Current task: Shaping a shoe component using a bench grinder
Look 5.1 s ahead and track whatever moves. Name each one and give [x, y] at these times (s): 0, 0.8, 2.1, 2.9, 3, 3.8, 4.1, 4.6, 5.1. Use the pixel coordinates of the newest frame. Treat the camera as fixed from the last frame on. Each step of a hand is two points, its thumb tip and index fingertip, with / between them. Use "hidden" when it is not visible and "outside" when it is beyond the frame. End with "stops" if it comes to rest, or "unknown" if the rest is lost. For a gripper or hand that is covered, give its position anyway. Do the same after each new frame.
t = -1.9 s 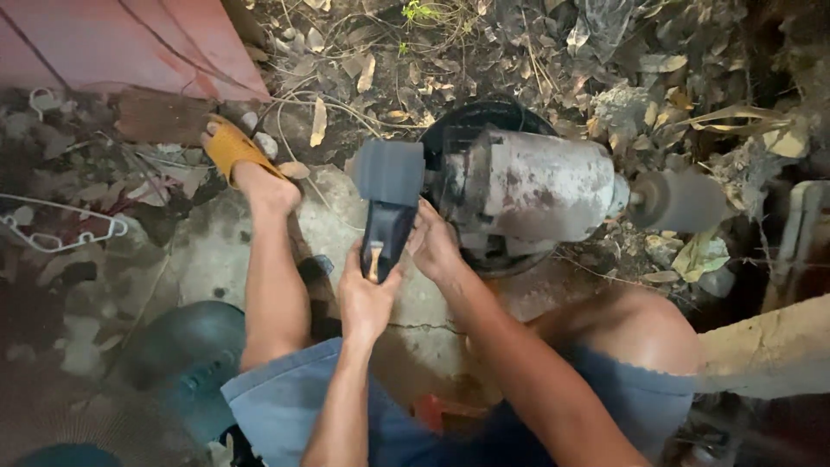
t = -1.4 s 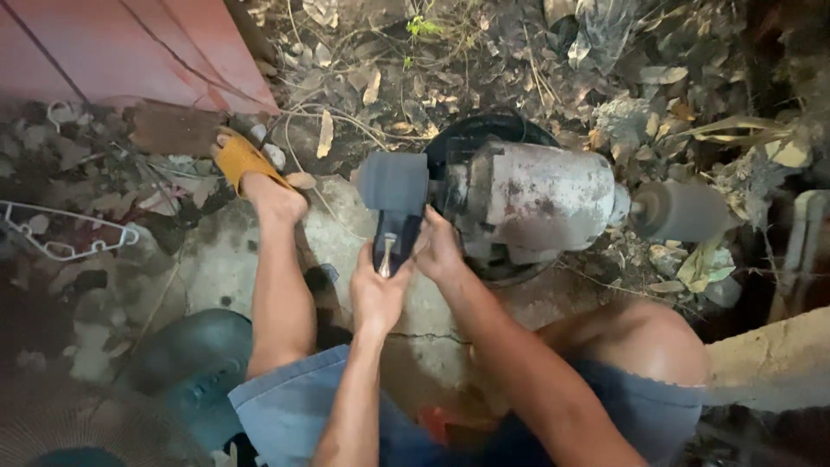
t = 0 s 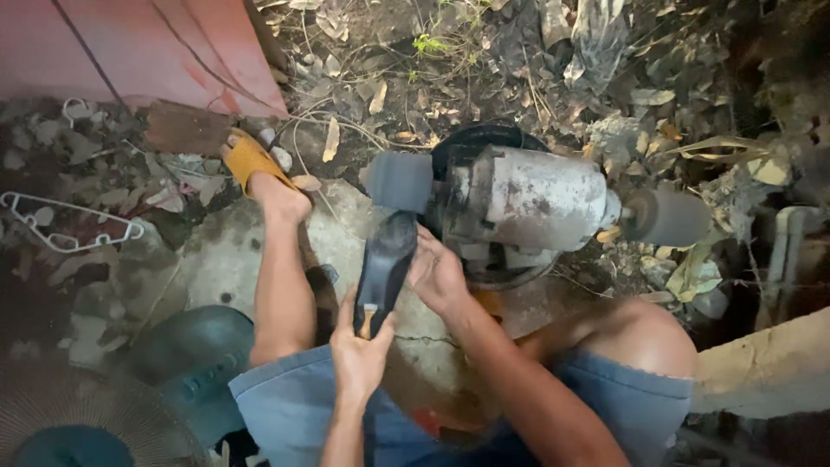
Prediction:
black pointed high-heeled shoe: [384, 270] [389, 261] [386, 268] [390, 241] [393, 237] [388, 242] [389, 242] [381, 252] [380, 254]
left hand: [390, 317]/[358, 287] [393, 304]/[361, 274] [393, 311]/[359, 281] [399, 270]/[372, 248] [401, 268]/[377, 249] [402, 273]/[374, 254] [396, 274]/[388, 265] [385, 286]/[373, 281] [383, 296]/[371, 285]
right hand: [418, 239]/[405, 223] [417, 225]/[405, 213] [414, 231]/[405, 223] [420, 216]/[413, 208] [420, 214]/[410, 208] [420, 222]/[416, 216] [418, 223]/[426, 222] [415, 225]/[416, 217] [417, 232]/[421, 219]

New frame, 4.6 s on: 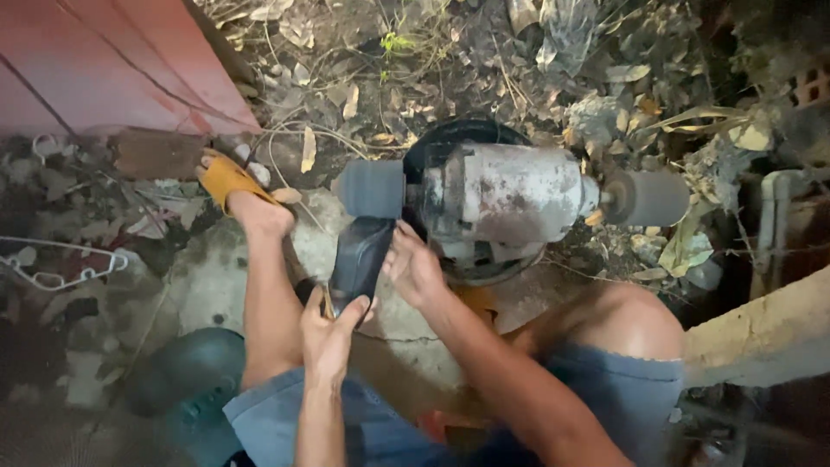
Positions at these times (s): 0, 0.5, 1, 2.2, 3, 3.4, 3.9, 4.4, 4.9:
black pointed high-heeled shoe: [359, 263] [359, 265] [359, 269] [380, 259] [373, 250] [378, 242] [379, 240] [368, 261] [316, 408]
left hand: [364, 299]/[353, 295] [364, 309]/[351, 298] [365, 313]/[350, 302] [393, 296]/[358, 271] [384, 281]/[355, 261] [387, 267]/[365, 253] [387, 269]/[369, 254] [378, 302]/[346, 278] [338, 458]/[287, 430]
right hand: [393, 232]/[393, 223] [396, 238]/[400, 224] [394, 239]/[394, 222] [409, 228]/[403, 213] [406, 220]/[401, 209] [408, 210]/[404, 201] [409, 211]/[402, 202] [397, 230]/[392, 221] [334, 403]/[317, 323]

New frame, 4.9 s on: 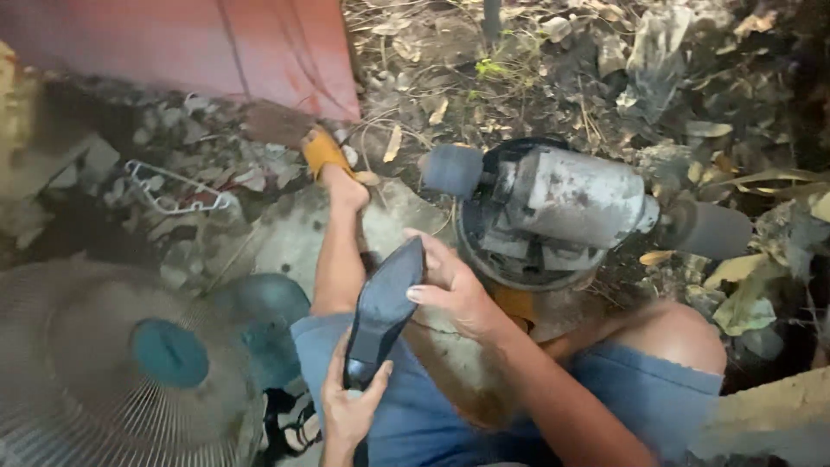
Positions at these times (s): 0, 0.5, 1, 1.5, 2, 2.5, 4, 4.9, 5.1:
black pointed high-heeled shoe: [384, 309] [380, 355] [407, 349] [417, 347] [414, 350] [440, 259] [441, 223] [393, 275] [388, 321]
left hand: [385, 366]/[350, 331] [386, 411]/[350, 370] [396, 419]/[377, 368] [400, 409]/[390, 350] [403, 402]/[383, 353] [445, 297]/[422, 261] [445, 242]/[432, 224] [393, 330]/[379, 295] [379, 383]/[361, 332]
right hand: [408, 293]/[405, 235] [413, 320]/[404, 280] [449, 285]/[439, 270] [446, 284]/[438, 267] [465, 261]/[451, 259] [472, 231]/[464, 225] [461, 191]/[461, 189] [435, 235]/[415, 212] [420, 300]/[409, 256]

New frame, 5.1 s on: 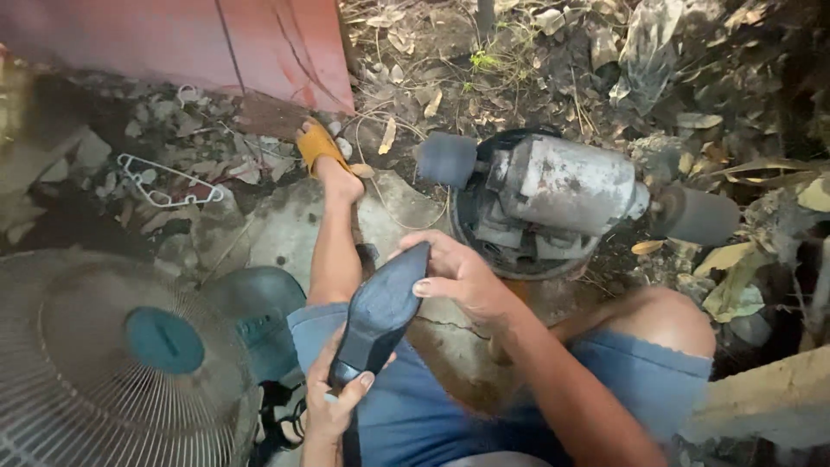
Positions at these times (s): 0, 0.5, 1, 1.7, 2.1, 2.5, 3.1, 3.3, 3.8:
black pointed high-heeled shoe: [381, 311] [387, 346] [392, 311] [436, 218] [428, 223] [412, 243] [382, 333] [359, 340] outside
left hand: [372, 373]/[355, 323] [374, 407]/[364, 350] [389, 355]/[379, 322] [442, 217]/[428, 214] [436, 226]/[415, 222] [393, 279]/[393, 260] [385, 382]/[361, 336] [367, 392]/[330, 352] outside
right hand: [412, 290]/[402, 247] [432, 311]/[414, 278] [435, 315]/[425, 293] [457, 199]/[454, 187] [454, 206]/[457, 199] [451, 212]/[445, 203] [428, 289]/[409, 265] [392, 377]/[373, 359] [459, 341]/[457, 324]

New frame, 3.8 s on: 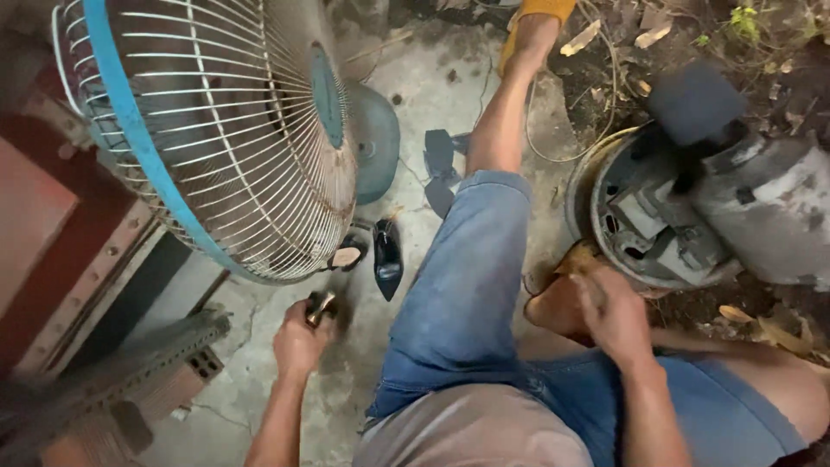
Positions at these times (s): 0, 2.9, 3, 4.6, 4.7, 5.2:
dark grey rubber sole piece: [441, 197] [489, 98] [497, 96] [543, 165] [549, 170] [783, 232]
left hand: [327, 317]/[311, 303] [469, 161]/[468, 157] [484, 138]/[473, 117] [518, 177]/[507, 172] [520, 177]/[507, 177] [583, 233]/[583, 226]
right hand: [577, 285]/[583, 269] [796, 94]/outside [726, 29]/[793, 31] [771, 360]/[806, 346] [804, 363]/outside [626, 238]/[632, 218]

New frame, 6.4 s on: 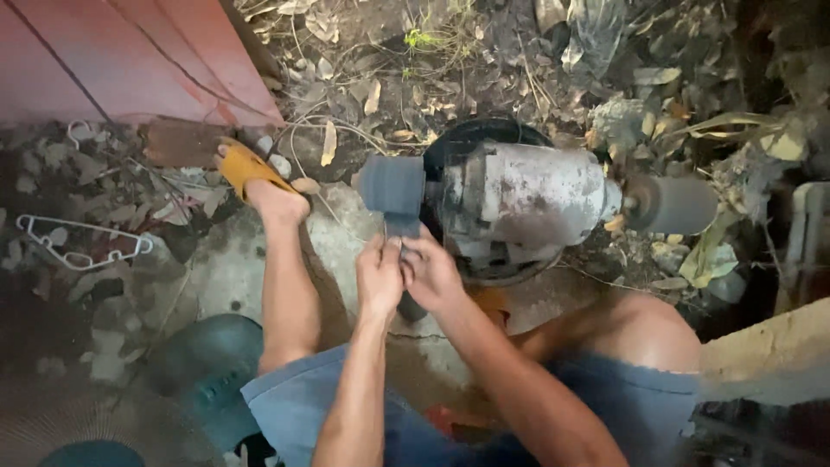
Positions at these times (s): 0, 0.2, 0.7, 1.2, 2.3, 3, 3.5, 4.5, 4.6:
right hand: [405, 240]/[408, 222] [400, 246]/[406, 222] [407, 240]/[409, 218] [407, 242]/[409, 238] [398, 235]/[403, 221] [391, 241]/[397, 253] [393, 246]/[407, 240] [401, 244]/[405, 232] [400, 246]/[400, 229]

